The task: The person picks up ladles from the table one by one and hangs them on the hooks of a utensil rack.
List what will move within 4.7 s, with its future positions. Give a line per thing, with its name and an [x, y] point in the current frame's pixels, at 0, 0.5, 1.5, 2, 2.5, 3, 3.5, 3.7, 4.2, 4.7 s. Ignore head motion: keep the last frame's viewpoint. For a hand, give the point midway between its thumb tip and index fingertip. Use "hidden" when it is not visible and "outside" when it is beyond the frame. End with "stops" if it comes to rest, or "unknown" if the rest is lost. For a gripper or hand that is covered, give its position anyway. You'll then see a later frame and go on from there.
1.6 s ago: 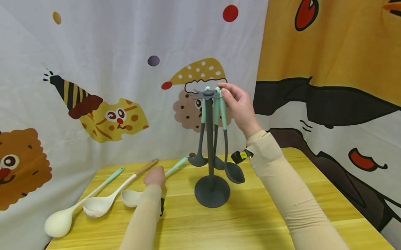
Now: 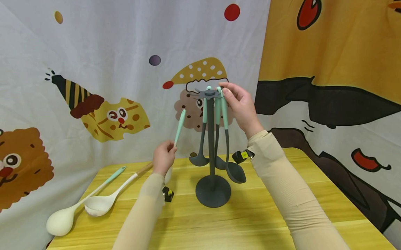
white spoon with mint handle: [174, 148] [175, 139] [180, 132] [182, 132] [184, 132] [185, 132] [189, 133] [191, 134] stops
left hand: [177, 147] [178, 139] [183, 134] [185, 134] [187, 134] [188, 135] [192, 136] [194, 137] [196, 138] [196, 140]

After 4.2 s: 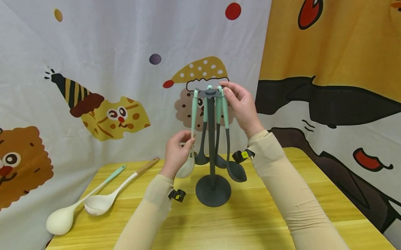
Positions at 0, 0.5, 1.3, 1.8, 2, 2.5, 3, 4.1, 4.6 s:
left hand: [196, 137] [197, 139] [199, 143] [196, 145] [194, 146] [187, 148] [181, 151] [167, 158] [159, 160]

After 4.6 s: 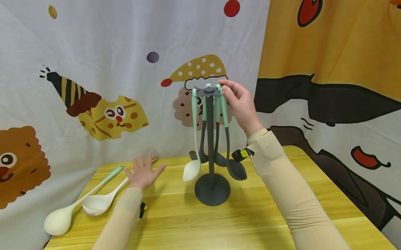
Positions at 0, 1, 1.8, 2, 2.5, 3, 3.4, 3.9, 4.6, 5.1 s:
white ladle with wooden handle: [122, 184] [122, 184] [122, 184] [122, 184] [123, 184] [122, 184] [124, 184] [128, 180] [137, 171] [144, 166]
left hand: [157, 159] [145, 166] [138, 178] [135, 179] [132, 176] [130, 179] [130, 181] [134, 175] [142, 167] [148, 164]

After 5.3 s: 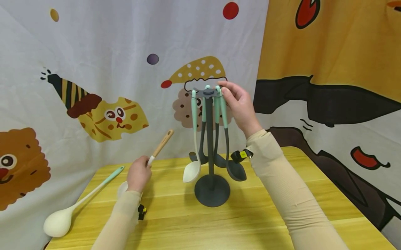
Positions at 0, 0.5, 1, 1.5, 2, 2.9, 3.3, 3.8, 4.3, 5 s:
white ladle with wooden handle: [147, 165] [151, 162] [159, 158] [160, 155] [161, 149] [170, 143] [178, 148] [187, 148] [193, 148] [193, 148]
left hand: [150, 164] [154, 162] [160, 159] [161, 157] [164, 152] [174, 149] [182, 154] [191, 155] [198, 154] [198, 153]

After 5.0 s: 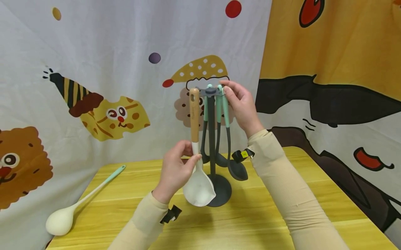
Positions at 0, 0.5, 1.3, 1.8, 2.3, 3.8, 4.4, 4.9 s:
left hand: [199, 153] [199, 152] [200, 151] [201, 150] [201, 150] [192, 152] [182, 156] [176, 159]

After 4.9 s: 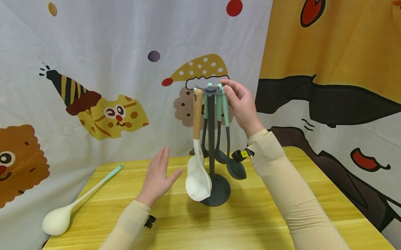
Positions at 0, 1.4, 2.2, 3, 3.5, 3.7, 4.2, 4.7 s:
left hand: [175, 159] [156, 164] [146, 166] [134, 167] [125, 171] [121, 174] [110, 178] [104, 183]

